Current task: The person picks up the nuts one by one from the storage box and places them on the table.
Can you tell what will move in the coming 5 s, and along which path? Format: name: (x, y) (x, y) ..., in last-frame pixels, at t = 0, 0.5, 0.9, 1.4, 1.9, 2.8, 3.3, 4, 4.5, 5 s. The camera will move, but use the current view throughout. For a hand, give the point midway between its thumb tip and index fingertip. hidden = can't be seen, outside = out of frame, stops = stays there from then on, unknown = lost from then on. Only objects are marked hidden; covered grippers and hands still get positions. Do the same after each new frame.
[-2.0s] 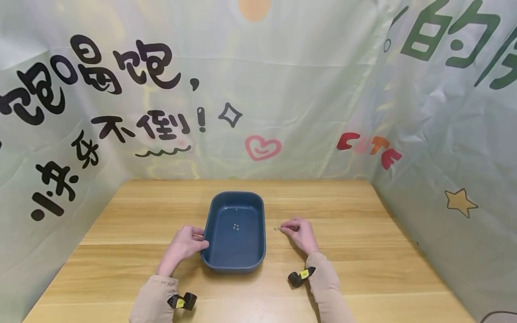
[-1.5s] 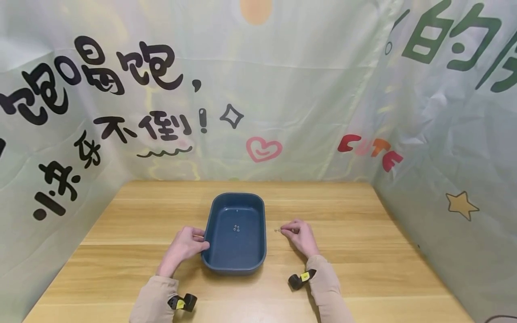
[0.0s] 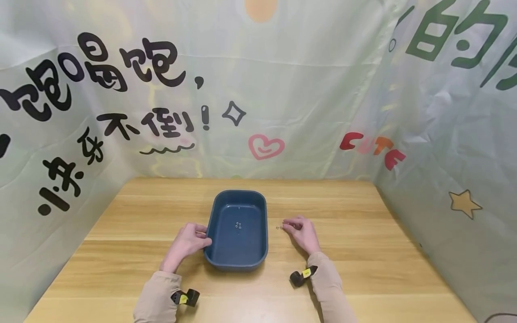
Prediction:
right hand: (288, 226) (287, 219) (283, 213) (278, 206) (274, 200) (253, 208) (244, 216) (240, 223) stops

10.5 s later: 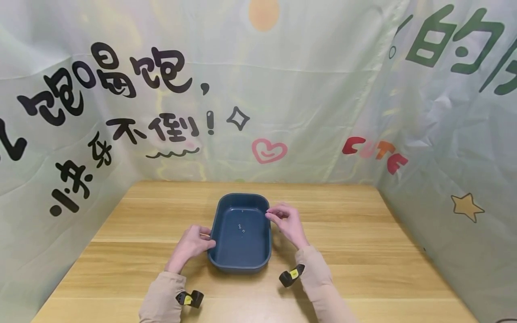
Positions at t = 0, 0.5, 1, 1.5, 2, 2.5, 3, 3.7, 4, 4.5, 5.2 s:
small metal nut: (266, 214) (276, 216) (286, 224) (289, 229) stops
right hand: (270, 215) (281, 219) (291, 225) (294, 230) (293, 232) (293, 232) (293, 233) (293, 233) (293, 233) (295, 228) (294, 219)

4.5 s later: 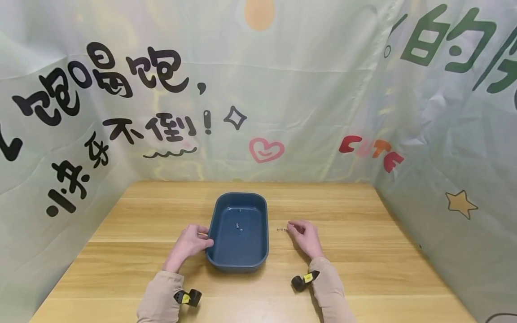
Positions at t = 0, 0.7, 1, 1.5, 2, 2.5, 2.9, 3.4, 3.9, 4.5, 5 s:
right hand: (292, 227) (292, 218) (293, 214) (288, 208) (275, 211) (262, 214) (247, 223) (244, 226) stops

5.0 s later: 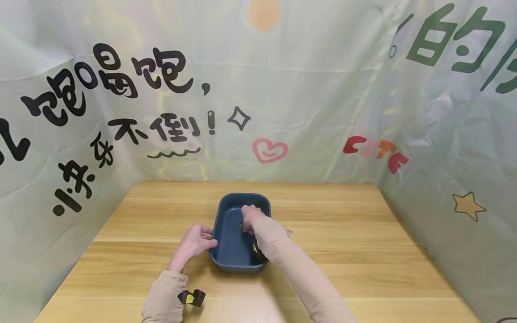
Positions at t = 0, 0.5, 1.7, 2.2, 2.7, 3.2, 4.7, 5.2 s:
small metal nut: hidden (244, 230) (244, 227) (244, 225) (246, 221) (255, 218) (290, 226) (293, 230)
right hand: (248, 229) (248, 228) (247, 226) (245, 223) (247, 217) (257, 213) (296, 220) (300, 225)

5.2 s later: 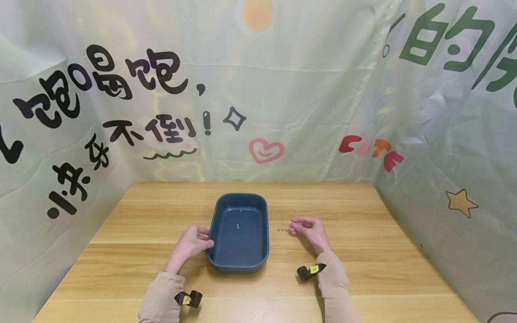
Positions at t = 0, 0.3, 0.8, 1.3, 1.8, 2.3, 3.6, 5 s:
right hand: (297, 225) (297, 226) (296, 231) (296, 232) (296, 232) (296, 233) (303, 218) (268, 209)

